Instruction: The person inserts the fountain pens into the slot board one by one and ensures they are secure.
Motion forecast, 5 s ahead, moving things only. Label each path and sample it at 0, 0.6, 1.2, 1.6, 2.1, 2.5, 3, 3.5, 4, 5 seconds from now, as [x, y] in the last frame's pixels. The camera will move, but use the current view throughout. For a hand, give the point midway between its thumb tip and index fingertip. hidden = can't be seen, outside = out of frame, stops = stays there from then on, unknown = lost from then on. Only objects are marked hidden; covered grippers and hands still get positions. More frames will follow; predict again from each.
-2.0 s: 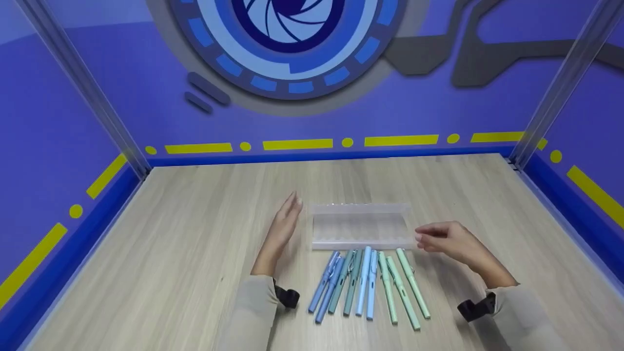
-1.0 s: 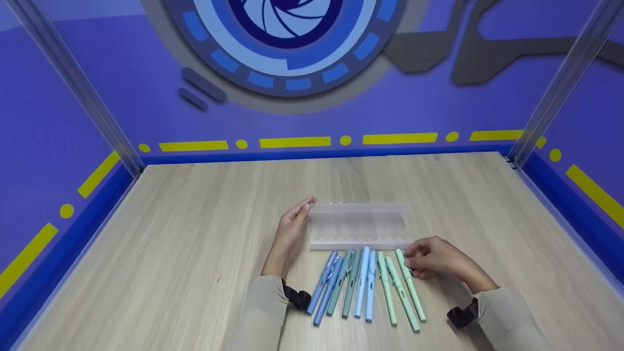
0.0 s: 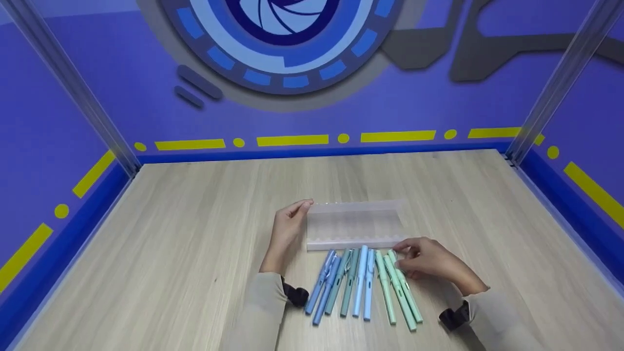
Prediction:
light green fountain pen: [406, 286] [408, 286] [409, 281] [408, 272] [406, 245] [405, 221] [404, 206] [402, 205] [399, 211] [400, 213]
right hand: [397, 260] [393, 261] [395, 256] [395, 244] [399, 219] [406, 199] [409, 185] [407, 187] [402, 194] [405, 195]

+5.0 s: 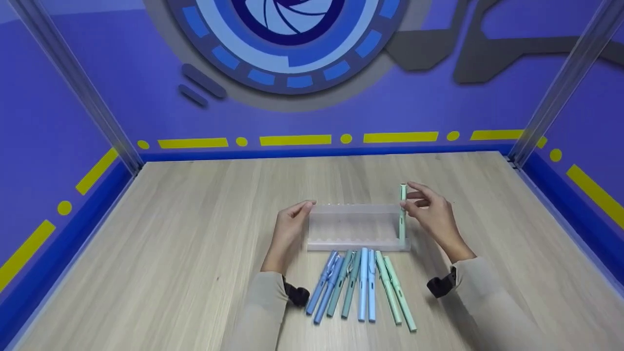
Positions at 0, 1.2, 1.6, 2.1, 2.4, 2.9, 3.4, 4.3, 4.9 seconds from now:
light green fountain pen: [400, 292] [400, 292] [400, 292] [400, 293] [400, 293] [400, 293] [401, 294] [400, 288] [398, 273]
right hand: [408, 196] [398, 238] [391, 256] [389, 266] [387, 266] [387, 267] [389, 267] [394, 260] [395, 244]

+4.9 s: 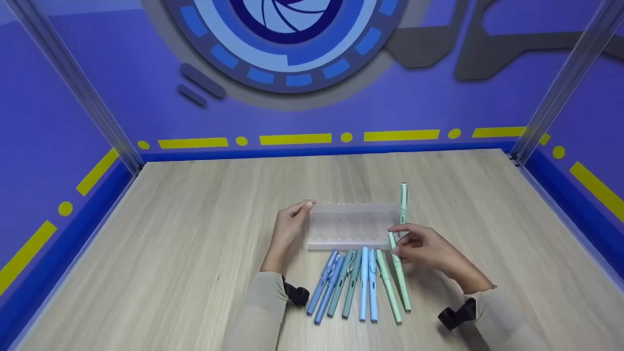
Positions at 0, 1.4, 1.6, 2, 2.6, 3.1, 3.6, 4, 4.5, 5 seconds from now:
light green fountain pen: [399, 272] [399, 209] [399, 209] [397, 211] stops
right hand: [396, 243] [408, 190] [409, 190] [403, 194] [402, 197] [402, 194] [400, 193] stops

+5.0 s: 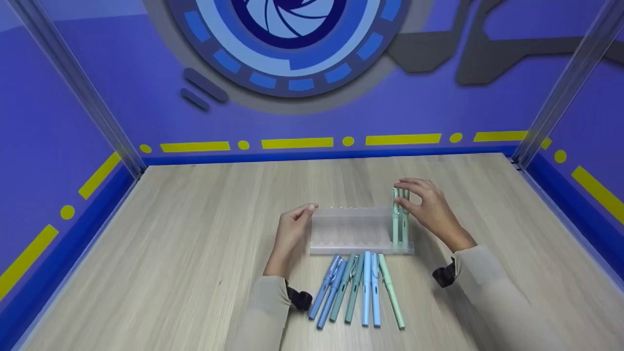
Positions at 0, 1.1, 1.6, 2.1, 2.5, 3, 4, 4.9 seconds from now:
light green fountain pen: [391, 291] [391, 291] [391, 291] [391, 291] [391, 291] [392, 292] [401, 293] [412, 289]
right hand: [398, 196] [406, 217] [396, 245] [388, 262] [386, 265] [384, 266] [384, 270] [387, 271]

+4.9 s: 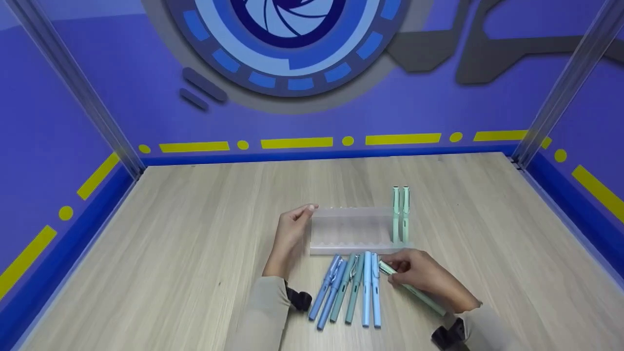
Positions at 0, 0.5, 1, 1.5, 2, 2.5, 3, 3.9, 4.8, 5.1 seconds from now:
light green fountain pen: [412, 290] [412, 286] [409, 286] [400, 281] [395, 267] [394, 244] [393, 225] [390, 218] stops
right hand: [387, 271] [391, 268] [391, 260] [386, 255] [387, 241] [394, 218] [397, 204] stops

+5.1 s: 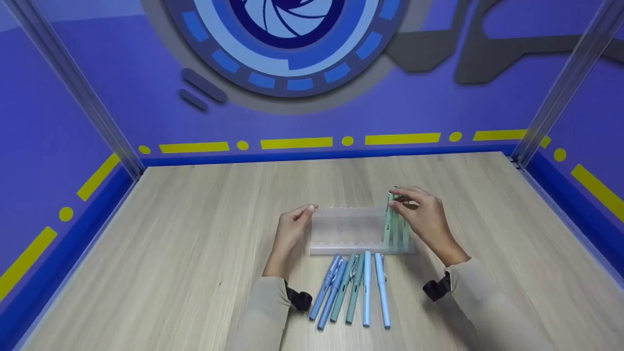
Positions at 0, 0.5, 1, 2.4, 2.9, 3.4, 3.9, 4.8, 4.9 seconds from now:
right hand: [393, 201] [391, 200] [389, 198] [393, 192] [398, 200] [390, 227] [386, 253] [383, 266] [383, 265]

